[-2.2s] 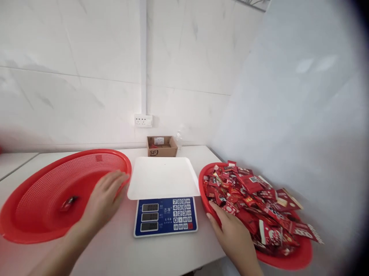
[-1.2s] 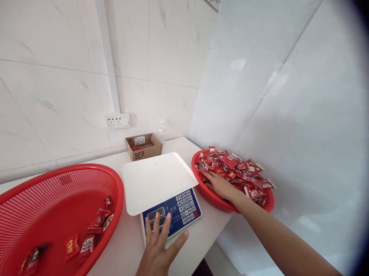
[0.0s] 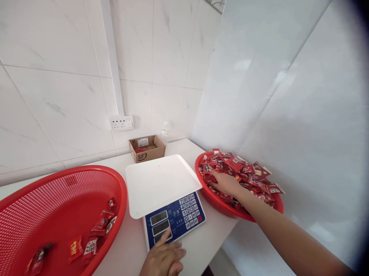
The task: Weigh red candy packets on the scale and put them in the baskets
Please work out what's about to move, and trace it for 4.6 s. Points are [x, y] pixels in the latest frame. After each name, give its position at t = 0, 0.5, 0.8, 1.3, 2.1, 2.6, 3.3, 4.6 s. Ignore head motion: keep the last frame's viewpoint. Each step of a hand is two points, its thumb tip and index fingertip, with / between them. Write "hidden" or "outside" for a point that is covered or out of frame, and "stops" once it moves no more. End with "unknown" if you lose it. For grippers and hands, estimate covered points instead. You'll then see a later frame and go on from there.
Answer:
bunch of red candy packets: hidden [218, 171] [196, 170] [167, 183] stops
small red and white candy packet: hidden hidden hidden hidden hidden hidden [221, 164] [172, 182]
left hand: [180, 265]/[187, 249] [178, 256]/[183, 249] [183, 269]/[177, 235] [178, 265]/[181, 238] [177, 257]/[166, 224] [173, 262]/[166, 243] [173, 258]/[171, 233] [181, 273]/[173, 234]
right hand: [210, 181]/[210, 174] [217, 167]/[217, 166] [191, 166]/[191, 164] [168, 171]/[169, 162] [208, 185]/[206, 167] [215, 173]/[210, 170] [220, 163]/[219, 166] [211, 166]/[210, 163]

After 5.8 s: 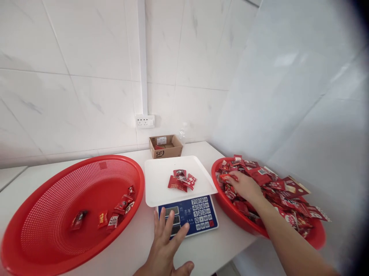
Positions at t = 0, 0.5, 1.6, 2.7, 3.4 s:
red candy packet with yellow lettering: [227, 178] [190, 174] stops
left hand: [190, 258]/[185, 226] [185, 253]/[182, 221] outside/[160, 213] [196, 262]/[197, 254] [180, 198]/[184, 183]
right hand: [227, 177]/[226, 178] [190, 173]/[189, 173] [224, 197]/[222, 189] [225, 200]/[221, 191] [225, 202]/[220, 194]

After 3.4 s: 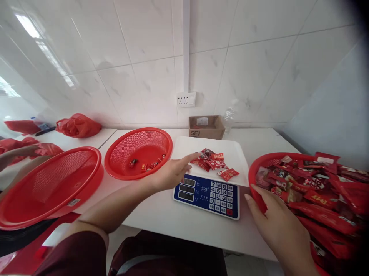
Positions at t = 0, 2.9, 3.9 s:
red plastic mesh basket: [139, 153] [94, 185] [57, 164]
left hand: [190, 168]/[199, 157] [111, 141]/[116, 146] [181, 154]/[185, 148]

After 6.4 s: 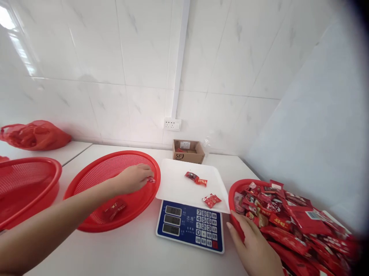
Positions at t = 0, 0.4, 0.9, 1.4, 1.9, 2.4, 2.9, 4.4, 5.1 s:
red patterned candy packet: [212, 200] [212, 200] [212, 200] [211, 195] [152, 178] [139, 183] stops
left hand: [147, 177]/[153, 181] [193, 192]/[202, 185] [203, 183]/[198, 181] [211, 203]/[207, 194] [154, 183]/[151, 181] [134, 206]/[142, 192] [162, 188]/[169, 179] [160, 170]/[167, 184] [173, 182]/[171, 158]
right hand: [232, 222]/[231, 214] [233, 222]/[232, 214] [234, 222]/[231, 214] [234, 223]/[231, 214] [233, 223]/[230, 213] [232, 223]/[231, 213] [232, 220]/[232, 214] [243, 203]/[240, 191] [207, 177]/[209, 170]

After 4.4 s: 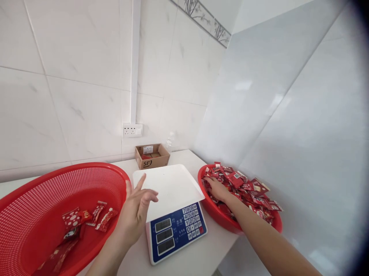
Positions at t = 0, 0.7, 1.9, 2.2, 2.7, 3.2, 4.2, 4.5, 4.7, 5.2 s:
red and gold candy packet bunch: hidden [188, 177] [164, 190] stops
pair of orange-red candy packets: hidden hidden hidden hidden [189, 181] [169, 190] stops
red and white candy packet: hidden hidden hidden hidden hidden hidden [195, 177] [179, 193] stops
left hand: [151, 192]/[158, 203] [161, 198]/[154, 172] [165, 210]/[163, 189] unknown
right hand: [208, 187]/[203, 178] [185, 178]/[184, 171] [216, 186]/[217, 182] [211, 186]/[212, 182] [200, 170]/[197, 167] [216, 203]/[206, 196] [190, 177]/[193, 175] [176, 181]/[178, 177] [181, 177]/[182, 176] [196, 184]/[194, 181]

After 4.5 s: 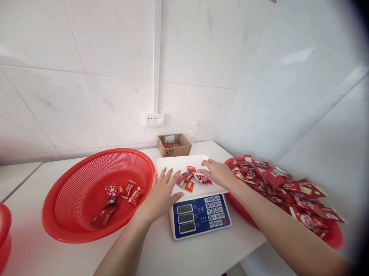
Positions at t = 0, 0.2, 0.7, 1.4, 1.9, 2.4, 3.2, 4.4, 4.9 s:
flat red square packet: hidden hidden [221, 182] [242, 173] [260, 182] [260, 182] [260, 182] hidden hidden
right hand: [198, 170]/[200, 167] [203, 166]/[204, 166] [219, 175]/[218, 171] [246, 165]/[242, 163] [248, 196]/[246, 190] [235, 187]/[229, 182] [237, 192]/[237, 179] [261, 188]/[262, 180] [245, 173]/[244, 166]

